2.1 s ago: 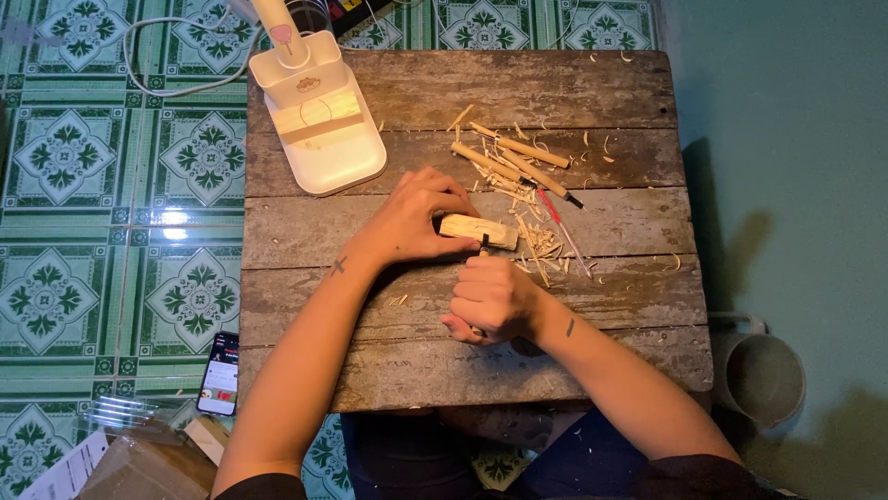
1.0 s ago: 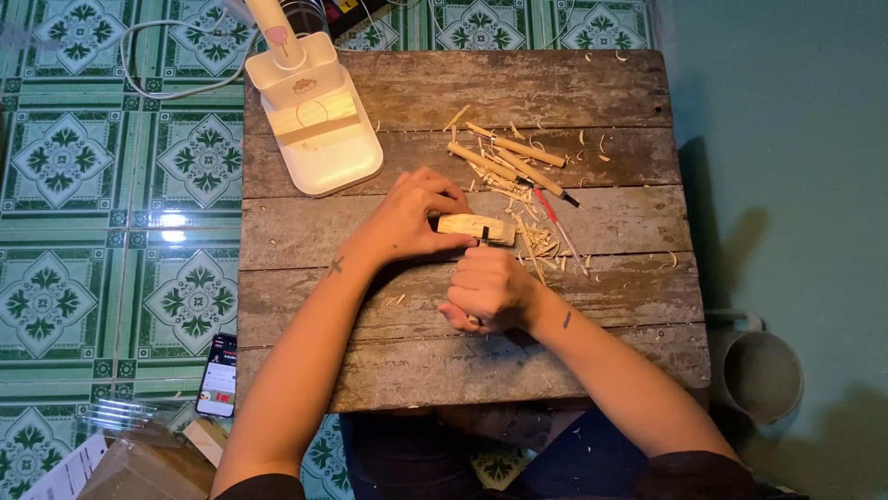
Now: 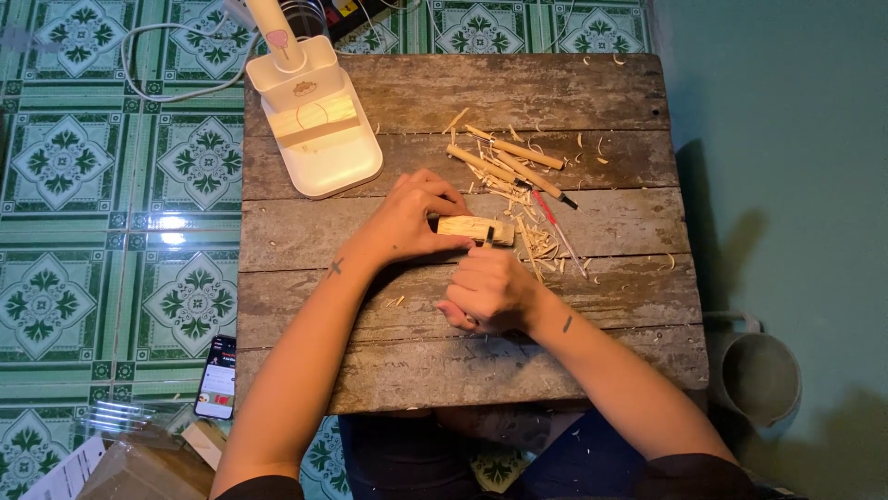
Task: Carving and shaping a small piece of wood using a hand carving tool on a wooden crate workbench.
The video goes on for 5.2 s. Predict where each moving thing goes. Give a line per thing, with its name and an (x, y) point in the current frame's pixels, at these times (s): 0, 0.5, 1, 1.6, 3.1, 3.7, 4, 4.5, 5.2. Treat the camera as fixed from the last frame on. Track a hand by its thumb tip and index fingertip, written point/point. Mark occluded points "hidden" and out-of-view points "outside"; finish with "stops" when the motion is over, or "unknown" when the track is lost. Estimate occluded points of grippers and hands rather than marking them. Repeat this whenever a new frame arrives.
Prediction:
wooden-handled carving tool: (487, 246) (483, 245) (489, 243) hidden (511, 227) stops
left hand: (467, 243)/(463, 220) (466, 243)/(462, 221) (465, 241)/(461, 220) (466, 245)/(461, 220) (453, 235)/(459, 208) stops
right hand: (442, 301)/(470, 299) (442, 304)/(469, 300) (445, 300)/(471, 296) (507, 252)/(515, 270) (520, 233)/(498, 221) (522, 237)/(501, 225) (519, 242)/(500, 230) (518, 239)/(499, 230) (515, 233)/(500, 221)

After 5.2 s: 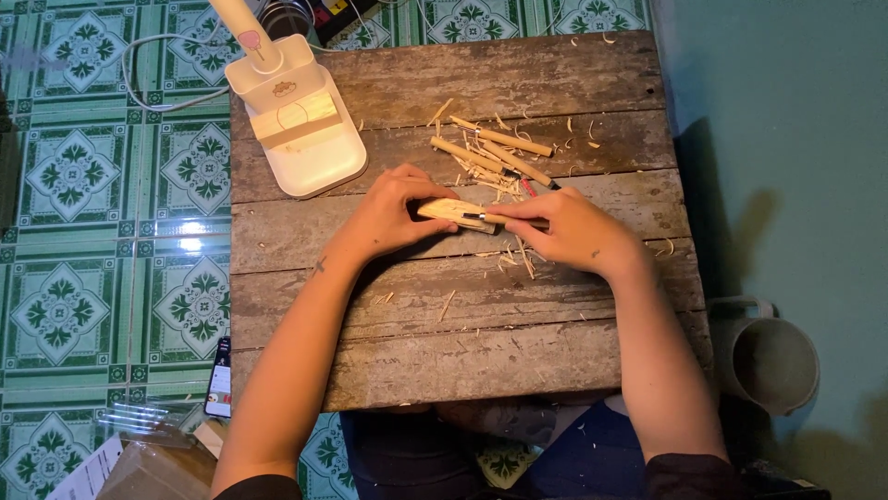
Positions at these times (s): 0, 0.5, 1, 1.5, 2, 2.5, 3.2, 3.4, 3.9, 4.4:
wooden-handled carving tool: (505, 219) (514, 195) (532, 199) (551, 191) (517, 212) (481, 197) (476, 199) (472, 201) hidden hidden
left hand: (445, 229)/(449, 202) (448, 224)/(452, 195) (449, 211)/(448, 203) (452, 227)/(449, 205) stops
right hand: (509, 226)/(494, 214) (531, 200)/(500, 179) (513, 193)/(507, 193) (552, 155)/(535, 178) (572, 137)/(571, 191) (494, 112)/(515, 172) (489, 119)/(505, 181) (480, 123)/(490, 189) (467, 172)/(481, 225) (504, 131)/(511, 189)

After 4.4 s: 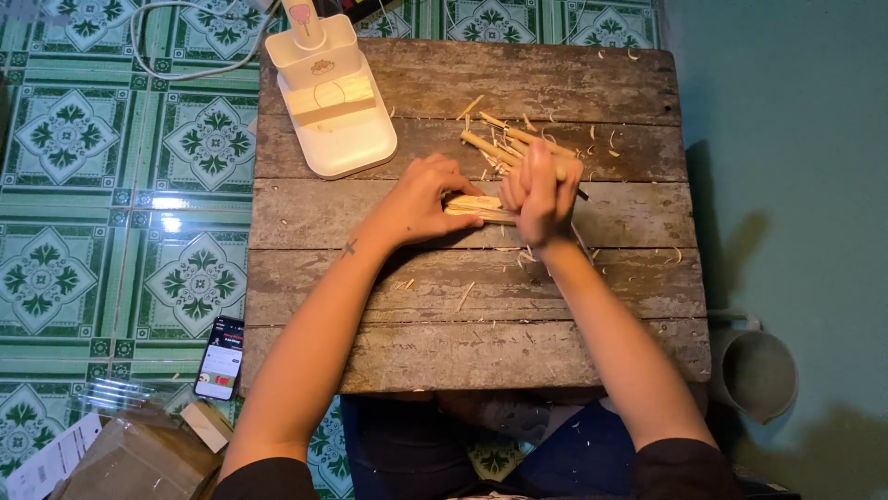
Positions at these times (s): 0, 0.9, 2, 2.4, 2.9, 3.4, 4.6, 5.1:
wooden-handled carving tool: hidden (508, 200) (507, 155) (506, 173) (503, 198) stops
right hand: (547, 138)/(543, 195) (538, 108)/(539, 168) (484, 137)/(489, 185) (511, 139)/(510, 191) (528, 114)/(523, 174) (516, 93)/(526, 141) (562, 114)/(556, 174) (553, 120)/(552, 181)

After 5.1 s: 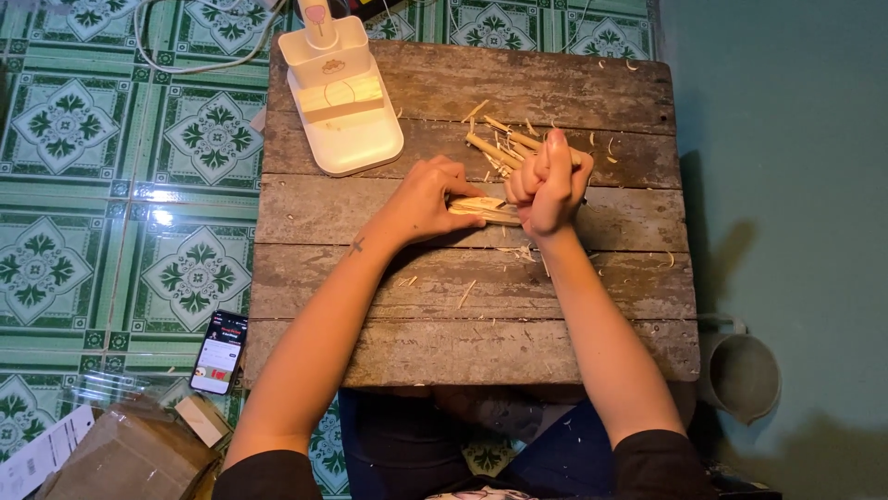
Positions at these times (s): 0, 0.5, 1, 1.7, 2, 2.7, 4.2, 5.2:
wooden-handled carving tool: (509, 200) (509, 200) (524, 175) (524, 179) (497, 196) (492, 195) (583, 184) (545, 208)
right hand: (562, 125)/(558, 185) (563, 130)/(560, 183) (506, 148)/(501, 197) (538, 132)/(518, 184) (516, 100)/(522, 155) (484, 100)/(515, 146) (536, 184)/(559, 208) (522, 213)/(525, 211)

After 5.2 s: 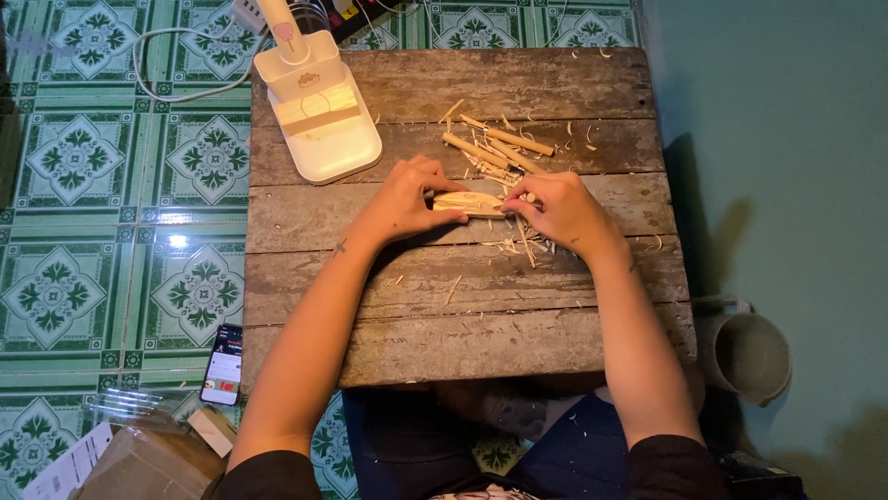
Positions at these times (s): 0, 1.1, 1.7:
wooden-handled carving tool: (527, 199) (577, 167) (514, 173)
left hand: (460, 220)/(463, 194) (431, 156)/(444, 157) (423, 156)/(429, 154)
right hand: (505, 205)/(509, 204) (587, 143)/(567, 128) (515, 180)/(528, 165)

